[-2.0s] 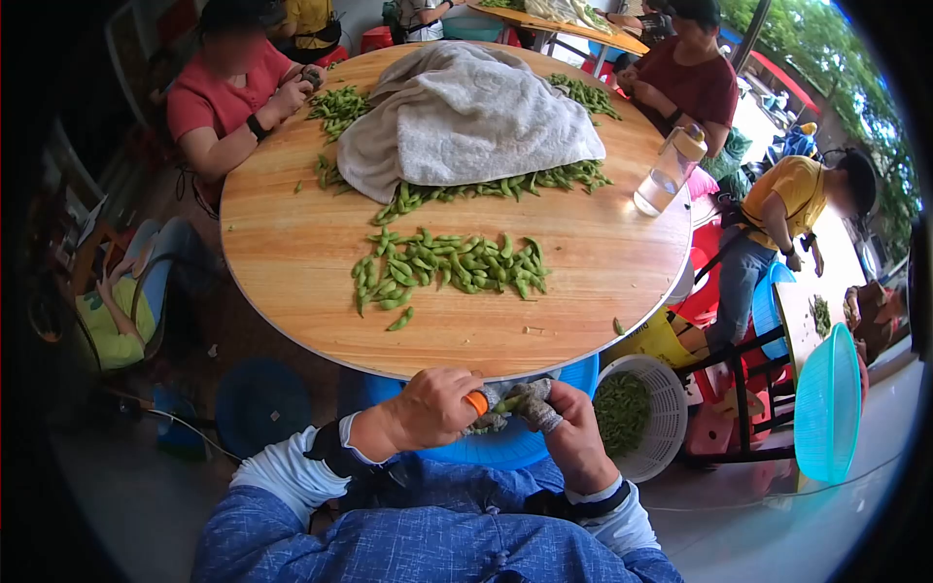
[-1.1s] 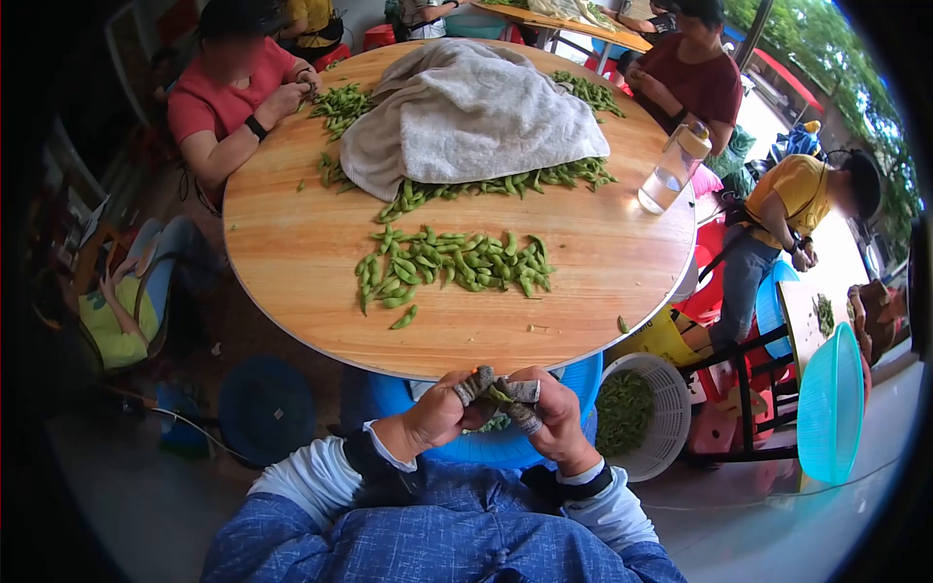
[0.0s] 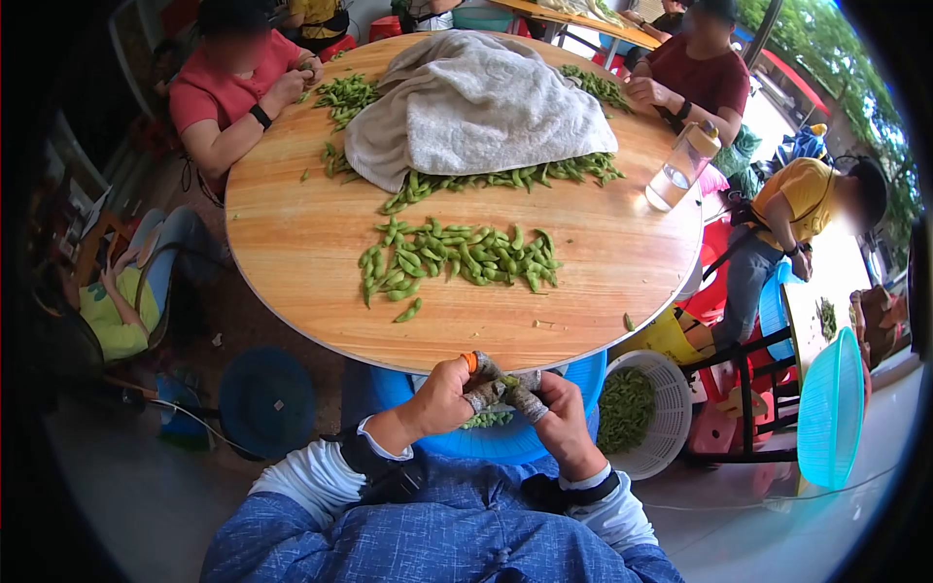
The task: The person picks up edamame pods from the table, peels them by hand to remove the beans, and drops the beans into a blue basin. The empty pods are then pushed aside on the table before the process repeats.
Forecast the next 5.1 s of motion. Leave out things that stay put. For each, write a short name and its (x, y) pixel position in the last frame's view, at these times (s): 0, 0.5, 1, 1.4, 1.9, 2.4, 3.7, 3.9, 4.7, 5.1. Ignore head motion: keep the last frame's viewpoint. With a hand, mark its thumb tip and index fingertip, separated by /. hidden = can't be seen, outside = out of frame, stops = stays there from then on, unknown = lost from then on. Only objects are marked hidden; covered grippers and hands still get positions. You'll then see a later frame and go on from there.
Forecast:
green edamame pods: (500, 385) (511, 386) (494, 396) (503, 391) (496, 396) (506, 398) (646, 411) hidden hidden hidden
green edamame pod: (408, 310) (408, 310) (408, 310) (408, 310) (408, 310) (408, 310) (408, 310) (404, 314) (496, 393) (502, 384)
left hand: (498, 394)/(502, 381) (485, 372)/(492, 364) (485, 389)/(493, 386) (488, 387)/(492, 382) (492, 393)/(496, 381) (496, 388)/(498, 380) (468, 410)/(486, 389) (416, 319)/(414, 302) (493, 399)/(501, 357) (492, 384)/(490, 399)
right hand: (512, 397)/(506, 384) (515, 395)/(513, 388) (499, 408)/(499, 397) (515, 399)/(508, 386) (502, 412)/(502, 396) (522, 410)/(517, 393) (649, 407)/(650, 399) (649, 434)/(645, 433) (505, 396)/(497, 376) (518, 397)/(510, 384)

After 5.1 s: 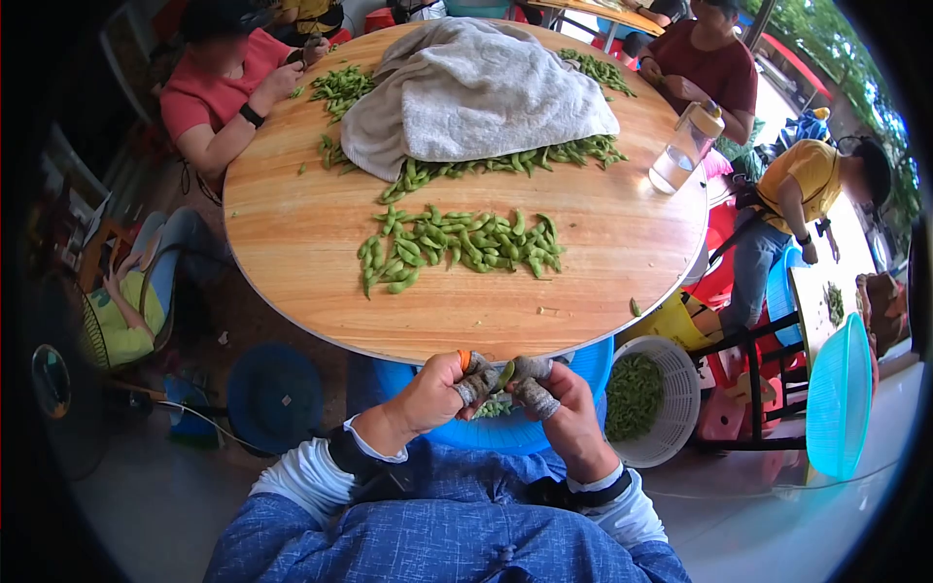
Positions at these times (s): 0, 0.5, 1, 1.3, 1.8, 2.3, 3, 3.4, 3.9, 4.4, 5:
green edamame pod: (504, 375) (518, 381) (512, 371) (514, 374) (497, 393) (647, 394) hidden hidden hidden hidden hidden
green edamame pods: (399, 286) (399, 286) (399, 286) (399, 286) (399, 286) (399, 286) (398, 284) (487, 384) (493, 387) (489, 401) (500, 385)
left hand: (495, 374)/(493, 390) (506, 384)/(493, 399) (503, 384)/(499, 387) (477, 401)/(500, 367) (496, 399)/(505, 395) (427, 324)/(425, 300) (412, 299)/(409, 292) (485, 389)/(489, 380) (496, 396)/(478, 405) (479, 404)/(480, 379) (492, 396)/(495, 370)
right hand: (521, 388)/(513, 374) (525, 395)/(511, 386) (512, 383)/(502, 377) (517, 385)/(506, 373) (506, 406)/(504, 393) (648, 397)/(648, 388) (515, 384)/(510, 368) (504, 388)/(493, 371) (506, 403)/(498, 391) (503, 393)/(497, 380) (515, 394)/(509, 381)

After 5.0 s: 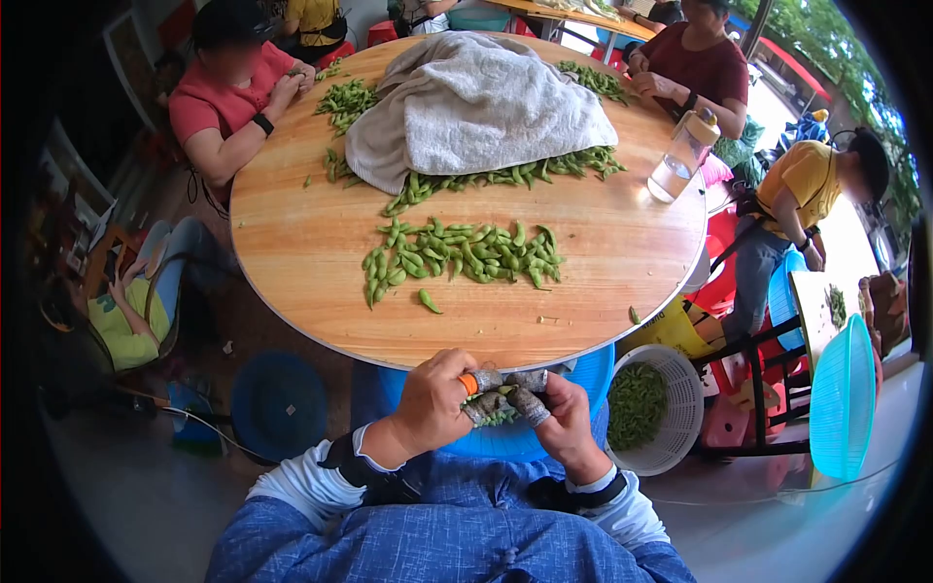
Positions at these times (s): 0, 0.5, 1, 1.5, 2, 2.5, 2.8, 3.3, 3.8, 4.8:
green edamame pods: (500, 391) (494, 388) (507, 392) (507, 397) (496, 393) (486, 403) (625, 380) hidden hidden hidden
green edamame pod: (429, 302) (429, 302) (429, 302) (429, 302) (429, 302) (429, 302) (429, 302) (470, 349) (501, 373) (501, 382)
left hand: (492, 402)/(495, 376) (489, 398)/(496, 384) (483, 409)/(497, 389) (491, 424)/(495, 398) (483, 376)/(499, 398) (480, 401)/(496, 394) (445, 363)/(455, 339) (465, 357)/(463, 346) (499, 394)/(508, 385) (475, 399)/(490, 371)
right hand: (515, 399)/(509, 386) (511, 400)/(503, 388) (516, 401)/(508, 392) (510, 411)/(500, 401) (505, 406)/(500, 394) (498, 414)/(498, 402) (633, 385)/(625, 387) (536, 378)/(528, 360) (518, 388)/(510, 374) (506, 389)/(497, 378)

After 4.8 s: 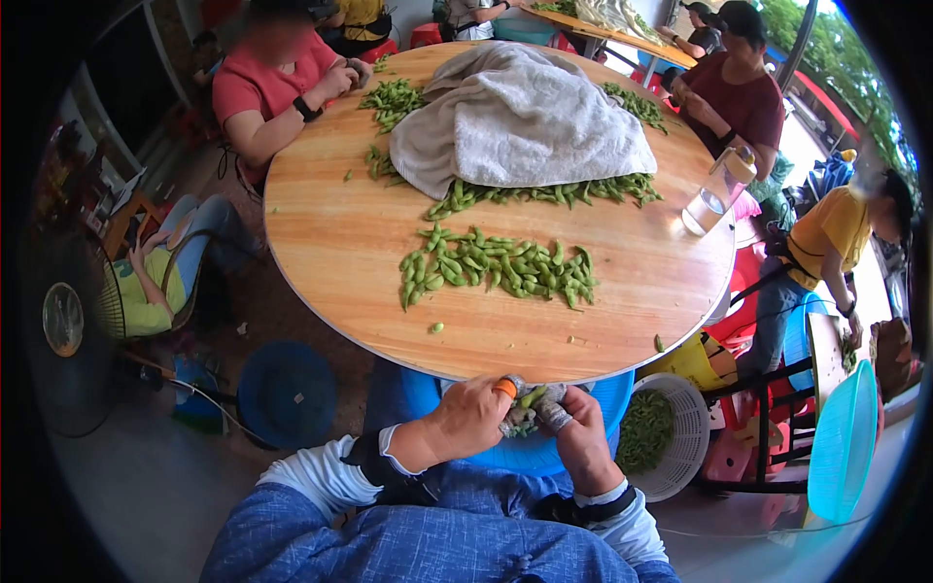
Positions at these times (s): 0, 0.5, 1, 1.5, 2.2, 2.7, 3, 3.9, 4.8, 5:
green edamame pod: (531, 396) (535, 398) (503, 405) (511, 405) (512, 403) (526, 419) (518, 403) (673, 415) hidden hidden
left hand: (502, 411)/(520, 385) (525, 396)/(532, 398) (505, 396)/(516, 399) (507, 419)/(502, 416) (511, 416)/(520, 398) (519, 418)/(518, 414) (510, 410)/(521, 396) (435, 328)/(443, 315) outside outside
right hand: (535, 404)/(528, 393) (539, 408)/(534, 395) (519, 424)/(517, 410) (522, 415)/(515, 407) (522, 425)/(524, 419) (550, 415)/(531, 420) (529, 418)/(532, 411) (675, 421)/(679, 412) outside outside/(794, 580)

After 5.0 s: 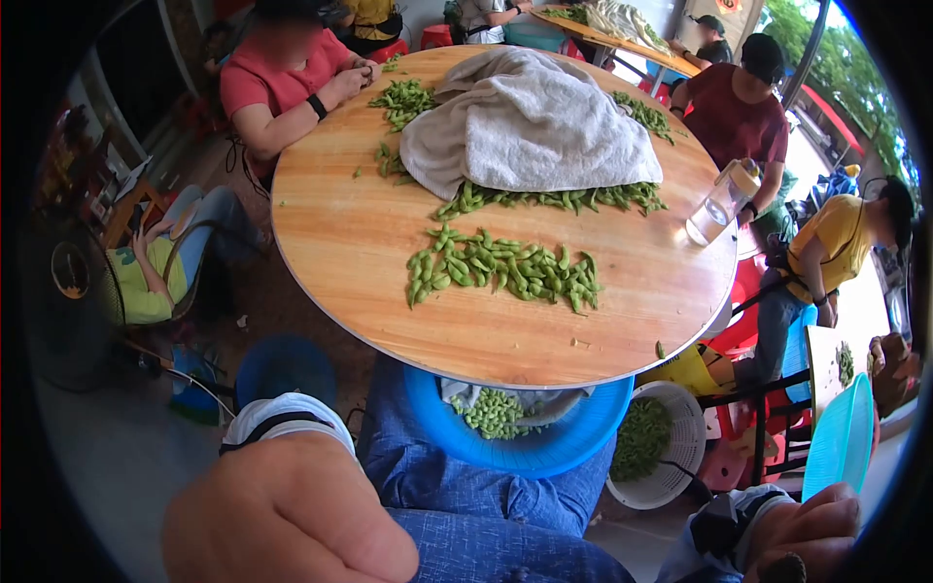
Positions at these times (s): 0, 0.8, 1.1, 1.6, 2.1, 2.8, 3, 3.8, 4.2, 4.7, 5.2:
blue plastic basin: (516, 424) (516, 424) (516, 424) (516, 424) (516, 424) (527, 405) (528, 393) (523, 421) stops
handful of green edamame pods: hidden (471, 244) (455, 251) (516, 426) (530, 447) hidden hidden (521, 426) (528, 428) stops
left hand: outside (472, 252)/(479, 245) (469, 252)/(476, 239) (512, 432)/(513, 421) (529, 458)/(529, 463) (432, 372)/(435, 362) (432, 355)/(435, 346) (511, 448)/(506, 432) (489, 442)/(493, 427) (492, 435)/(481, 433) (519, 454)/(532, 434)
right hand: outside/(801, 564) (579, 423)/(576, 419) (540, 385)/(536, 376) (528, 442)/(522, 429) (549, 450)/(543, 431) (620, 385)/(617, 393) (618, 365)/(617, 376) (597, 448)/(588, 435) (554, 434)/(540, 439) (549, 436)/(537, 442) (555, 432)/(537, 420)

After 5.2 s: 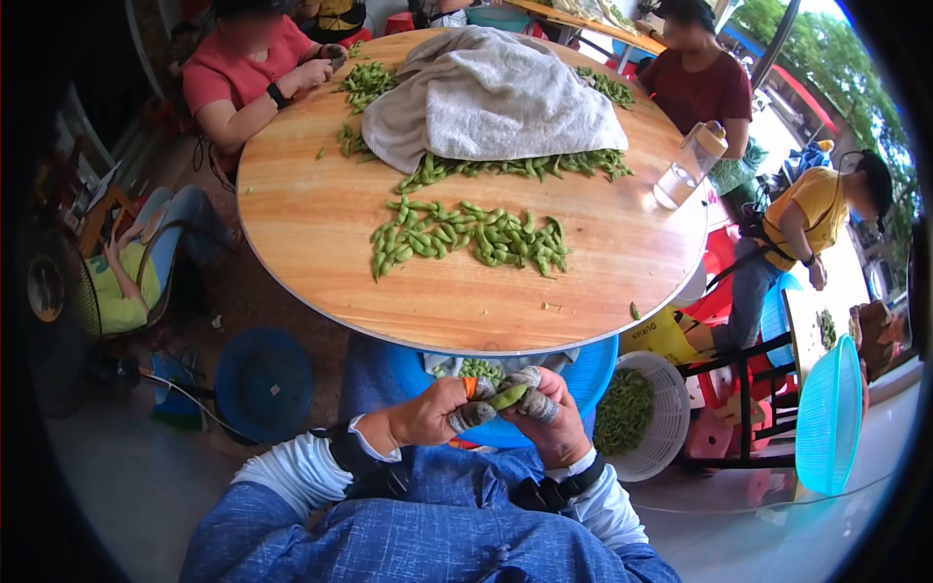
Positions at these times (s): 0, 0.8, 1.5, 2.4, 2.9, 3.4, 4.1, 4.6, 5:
handful of green edamame pods: (507, 396) (499, 378) (518, 363) (511, 356) (505, 371) (503, 375) (541, 389) hidden hidden
left hand: (494, 420)/(507, 399) (476, 355)/(502, 376) (483, 382)/(492, 362) (488, 369)/(509, 362) (509, 362)/(511, 356) (499, 353)/(504, 356) (494, 401)/(518, 381) (465, 201)/(479, 190) (464, 204)/(465, 196)
right hand: (531, 393)/(511, 384) (511, 392)/(506, 378) (529, 370)/(515, 369) (514, 371)/(510, 358) (509, 382)/(511, 375) (519, 380)/(502, 372) (555, 391)/(546, 389) (639, 403)/(635, 397) (586, 368)/(582, 355)

